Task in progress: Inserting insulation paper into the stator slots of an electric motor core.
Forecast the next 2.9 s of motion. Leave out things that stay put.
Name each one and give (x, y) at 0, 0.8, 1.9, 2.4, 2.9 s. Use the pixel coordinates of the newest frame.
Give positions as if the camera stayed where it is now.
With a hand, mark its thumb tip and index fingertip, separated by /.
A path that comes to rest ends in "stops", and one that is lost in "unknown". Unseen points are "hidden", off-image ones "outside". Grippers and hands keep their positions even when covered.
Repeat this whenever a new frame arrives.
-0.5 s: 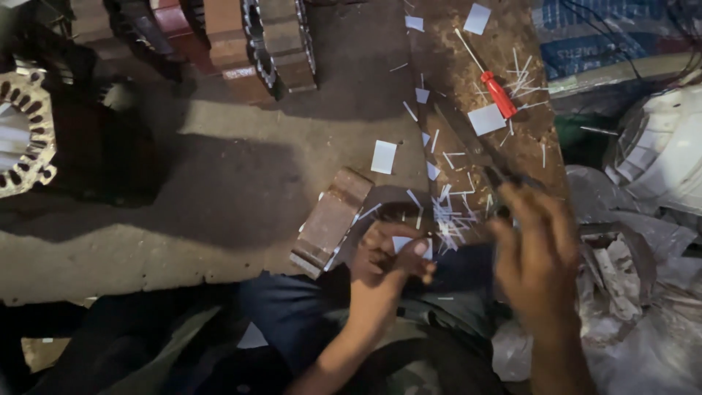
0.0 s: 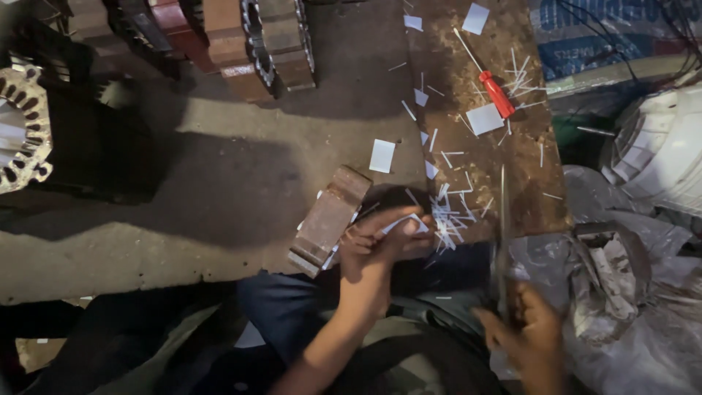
large metal scissors: (503, 263) (468, 308) (471, 306) (469, 307) (484, 176)
white insulation paper piece: (406, 224) (431, 244) (432, 239) (439, 242) (437, 253)
left hand: (411, 228)/(415, 209) (432, 246)/(440, 232) (432, 238)/(441, 220) (443, 245)/(452, 230) (434, 270)/(438, 267)
right hand: (494, 322)/(503, 295) (477, 370)/(471, 310) (505, 381)/(474, 382) (468, 369)/(478, 311) (502, 242)/(487, 212)

